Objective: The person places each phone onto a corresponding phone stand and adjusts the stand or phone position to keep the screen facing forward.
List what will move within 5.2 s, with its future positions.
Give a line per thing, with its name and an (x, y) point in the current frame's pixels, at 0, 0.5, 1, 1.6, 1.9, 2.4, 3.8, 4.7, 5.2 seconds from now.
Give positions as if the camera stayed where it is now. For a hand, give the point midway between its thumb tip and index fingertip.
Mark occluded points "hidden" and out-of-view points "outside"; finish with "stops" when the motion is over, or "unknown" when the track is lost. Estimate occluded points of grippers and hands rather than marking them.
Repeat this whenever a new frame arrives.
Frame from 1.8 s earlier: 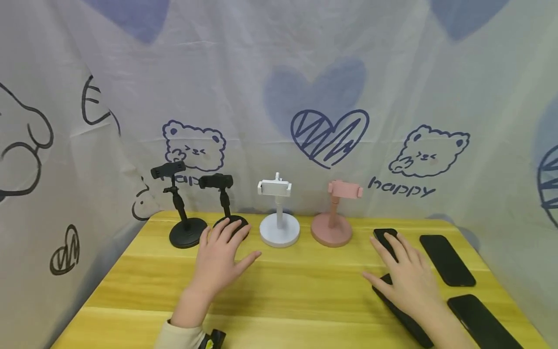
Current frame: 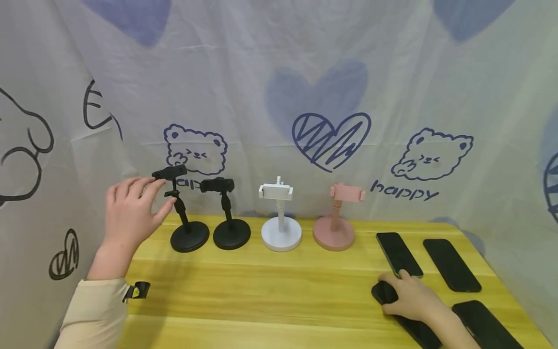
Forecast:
black smartphone: (405, 315) (398, 307) (385, 296) (365, 289) (355, 285) (341, 281) (302, 262) (274, 247) (255, 238)
tall black phone stand: (181, 210) (181, 210) (181, 210) (180, 210) (180, 209) (178, 210) (180, 220) stops
left hand: (172, 188) (167, 183) (160, 182) (164, 178) (163, 176) (162, 178) (161, 186) stops
right hand: (371, 288) (366, 280) (356, 272) (340, 269) (332, 267) (318, 267) (283, 250) (259, 236) (242, 229)

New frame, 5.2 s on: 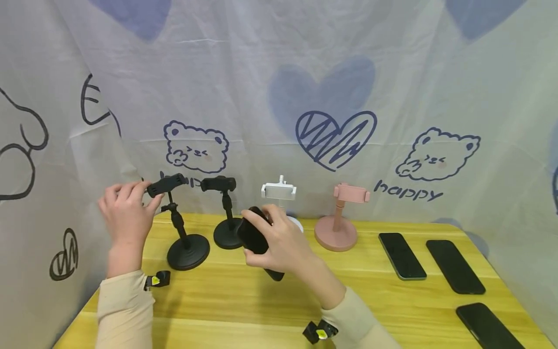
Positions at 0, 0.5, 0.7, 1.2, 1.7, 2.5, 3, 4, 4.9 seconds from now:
black smartphone: (261, 242) (249, 235) (247, 231) (241, 227) (230, 223) (214, 223) (206, 216) (192, 206) (178, 196)
right hand: (244, 229) (233, 224) (232, 222) (226, 216) (217, 212) (201, 208) (194, 204) (179, 192) (170, 180)

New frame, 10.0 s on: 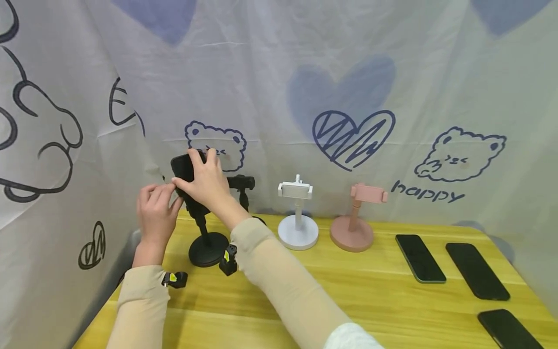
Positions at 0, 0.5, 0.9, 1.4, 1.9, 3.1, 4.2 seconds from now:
left hand: (181, 189) (182, 187) (182, 190) (184, 195) (199, 192) (230, 194) (231, 193)
right hand: (185, 166) (187, 165) (188, 164) (200, 174) (229, 179) (318, 210) (389, 205)

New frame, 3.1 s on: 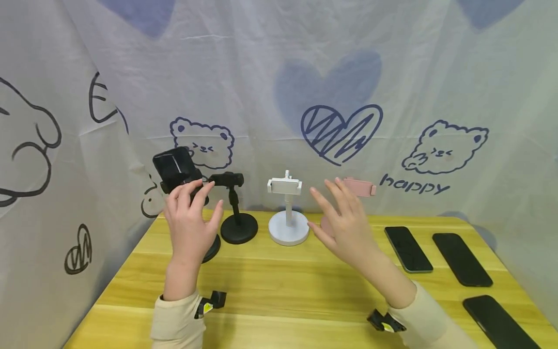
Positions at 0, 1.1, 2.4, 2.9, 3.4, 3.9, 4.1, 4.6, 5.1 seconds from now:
left hand: (219, 192) (220, 191) (219, 181) (223, 182) stops
right hand: (307, 205) (377, 199) (395, 207) (395, 213) (392, 221) (386, 224) stops

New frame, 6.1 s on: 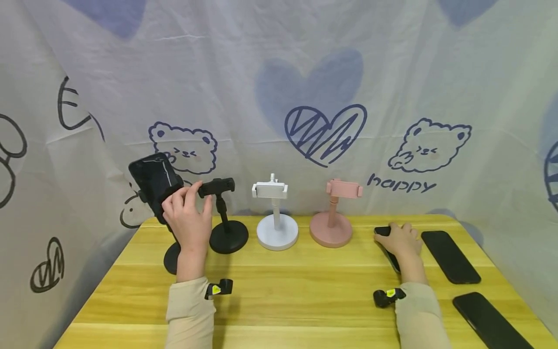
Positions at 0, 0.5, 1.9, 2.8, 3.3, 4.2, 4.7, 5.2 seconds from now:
black smartphone with pale green edge: (396, 248) (396, 248) (399, 236) (403, 223) (411, 214) (412, 209) (408, 210) (408, 212)
right hand: (376, 227) (374, 227) (379, 212) (384, 200) (393, 192) (396, 186) (391, 186) (392, 187)

